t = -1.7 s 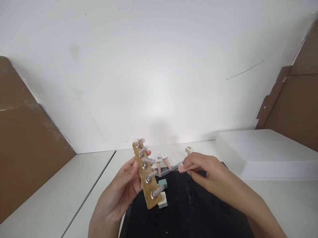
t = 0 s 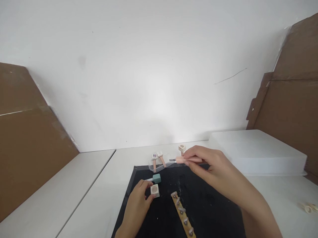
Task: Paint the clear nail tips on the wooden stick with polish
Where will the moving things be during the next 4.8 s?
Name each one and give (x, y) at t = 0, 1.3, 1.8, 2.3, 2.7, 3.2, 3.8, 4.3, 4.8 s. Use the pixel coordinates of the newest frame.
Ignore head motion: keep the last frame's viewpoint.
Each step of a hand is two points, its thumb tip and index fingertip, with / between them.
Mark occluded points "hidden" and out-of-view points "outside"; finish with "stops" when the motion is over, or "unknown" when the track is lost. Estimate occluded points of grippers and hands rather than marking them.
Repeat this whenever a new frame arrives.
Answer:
pink polish brush cap: (188, 159) (155, 138) (142, 143) (143, 147) (145, 148) (144, 148) (144, 148) (134, 149) (136, 147)
white square polish bottle with purple flower label: (155, 191) (143, 141) (134, 143) (133, 143) (133, 144) (134, 143) (135, 143) (128, 146) (131, 144)
left hand: (153, 194)/(155, 188) (135, 135)/(144, 136) (126, 139)/(135, 135) (126, 139)/(133, 135) (129, 142)/(134, 135) (130, 142)/(134, 134) (130, 140)/(132, 134) (125, 141)/(125, 134) (126, 138)/(127, 134)
right hand: (186, 160)/(183, 165) (159, 140)/(151, 139) (145, 145)/(137, 144) (147, 149)/(139, 149) (150, 150)/(143, 152) (147, 149)/(141, 152) (146, 150)/(141, 153) (137, 152)/(130, 149) (138, 150)/(133, 146)

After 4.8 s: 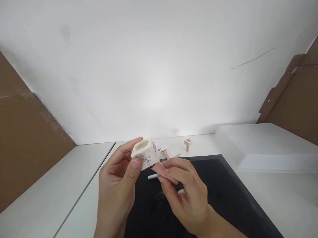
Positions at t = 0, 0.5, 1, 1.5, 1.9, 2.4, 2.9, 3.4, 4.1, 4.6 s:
wooden stick with clear nail tips: (182, 193) (182, 193) (182, 193) (182, 193) (182, 193) (182, 193) (182, 193) (182, 193) (182, 193) outside
pink polish brush cap: (164, 172) (166, 172) (173, 163) (172, 163) (225, 152) (238, 147) (237, 146) (250, 153) (270, 162) (276, 147)
white square polish bottle with purple flower label: (145, 154) (146, 154) (129, 145) (135, 149) (170, 173) (167, 191) (161, 192) (162, 195) stops
left hand: (142, 153)/(141, 141) (142, 151)/(142, 141) (115, 140)/(128, 139) (127, 146)/(134, 137) (172, 177)/(172, 166) (167, 197)/(172, 187) (160, 199)/(165, 184) (161, 207)/(165, 186) outside/(192, 188) outside/(204, 237)
right hand: (166, 177)/(160, 176) (165, 177)/(158, 171) (172, 168)/(170, 164) (172, 163)/(168, 162) (225, 151)/(221, 151) (237, 147)/(232, 147) (237, 145)/(230, 144) (249, 151)/(240, 153) (273, 162)/(264, 163) (280, 148)/(269, 148)

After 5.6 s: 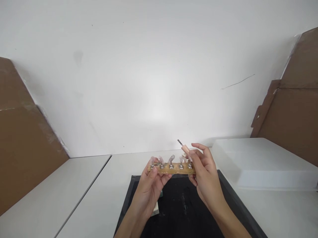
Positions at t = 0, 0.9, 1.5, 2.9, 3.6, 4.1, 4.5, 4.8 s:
wooden stick with clear nail tips: (171, 168) (151, 176) (154, 183) (157, 185) (161, 190) (159, 188) (156, 187) (156, 188)
pink polish brush cap: (187, 151) (201, 155) (214, 159) (208, 173) (203, 177) (208, 178) (209, 182) (206, 180)
left hand: (157, 162)/(159, 162) (167, 177)/(164, 170) (173, 186)/(171, 177) (176, 190)/(173, 182) (181, 198)/(178, 185) (179, 195)/(176, 185) (179, 193)/(173, 183) (179, 198)/(173, 185)
right hand: (189, 147)/(190, 147) (196, 150)/(192, 149) (217, 154)/(208, 162) (197, 158)/(200, 191) (189, 162)/(195, 187) (198, 172)/(198, 182) (201, 184)/(201, 183) (200, 187)/(204, 185)

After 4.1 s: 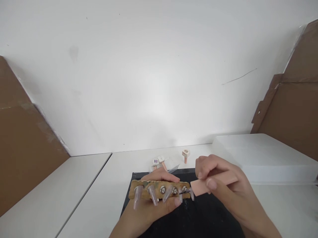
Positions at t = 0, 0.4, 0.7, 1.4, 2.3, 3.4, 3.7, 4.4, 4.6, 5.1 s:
wooden stick with clear nail tips: (160, 190) (157, 190) (157, 191) (158, 189) (153, 186) (153, 184) (155, 186) (156, 186) stops
pink polish brush cap: (213, 182) (214, 186) (211, 184) (210, 188) (212, 184) (218, 166) (212, 178) (207, 178) (207, 168) (207, 166)
left hand: (182, 198)/(178, 187) (181, 197)/(175, 185) (181, 202)/(175, 187) (179, 198)/(175, 184) (169, 189)/(171, 180) (172, 191)/(168, 178) (172, 195)/(169, 180) (174, 198)/(171, 182) (176, 199)/(173, 183) (179, 201)/(175, 186)
right hand: (202, 176)/(202, 186) (205, 189)/(206, 188) (204, 191)/(209, 191) (207, 187)/(210, 210) (204, 188)/(212, 197) (224, 163)/(210, 151) (211, 175)/(206, 158) (206, 174)/(200, 158) (204, 163)/(200, 152) (205, 162)/(201, 150)

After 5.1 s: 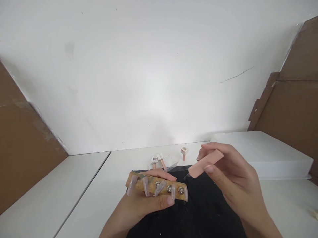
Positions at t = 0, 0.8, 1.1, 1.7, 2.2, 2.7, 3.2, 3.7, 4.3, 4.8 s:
wooden stick with clear nail tips: (157, 186) (158, 188) (157, 186) (157, 187) (162, 188) (163, 191) (164, 194) (165, 193) (162, 194) (161, 194)
pink polish brush cap: (206, 163) (204, 170) (202, 179) (205, 172) (203, 177) (202, 181) (201, 182) (201, 180) (201, 175) (203, 178)
left hand: (178, 197)/(174, 183) (180, 199)/(176, 185) (178, 198)/(175, 183) (177, 200)/(173, 183) (182, 201)/(178, 186) (184, 205)/(179, 189) (186, 207)/(182, 192) (188, 206)/(182, 192) (184, 209)/(179, 192) (180, 212)/(177, 196)
right hand: (204, 160)/(200, 148) (197, 166)/(198, 155) (195, 176)/(193, 163) (199, 168)/(199, 158) (199, 174)/(198, 164) (195, 178)/(196, 168) (193, 177)/(195, 170) (191, 175)/(194, 168) (193, 169)/(196, 162) (202, 176)/(199, 166)

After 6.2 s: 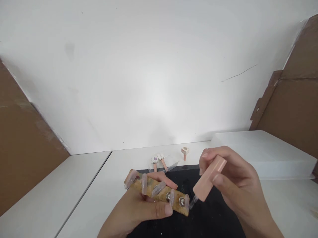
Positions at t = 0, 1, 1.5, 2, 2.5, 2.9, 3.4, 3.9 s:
wooden stick with clear nail tips: (158, 191) (157, 191) (156, 192) (163, 188) (162, 191) (165, 188) (162, 191) (170, 191)
pink polish brush cap: (209, 178) (212, 177) (209, 164) (199, 175) (199, 169) (196, 177) (203, 169) (195, 181)
left hand: (177, 209)/(173, 189) (175, 207)/(173, 188) (173, 209)/(172, 191) (184, 199)/(177, 189) (183, 202)/(173, 186) (187, 199)/(182, 188) (182, 204)/(175, 188) (192, 209)/(188, 195)
right hand: (210, 171)/(204, 163) (214, 169)/(205, 159) (210, 159)/(206, 154) (196, 174)/(198, 167) (194, 164)/(198, 165) (193, 173)/(196, 169) (197, 162)/(202, 162) (190, 181)/(193, 174)

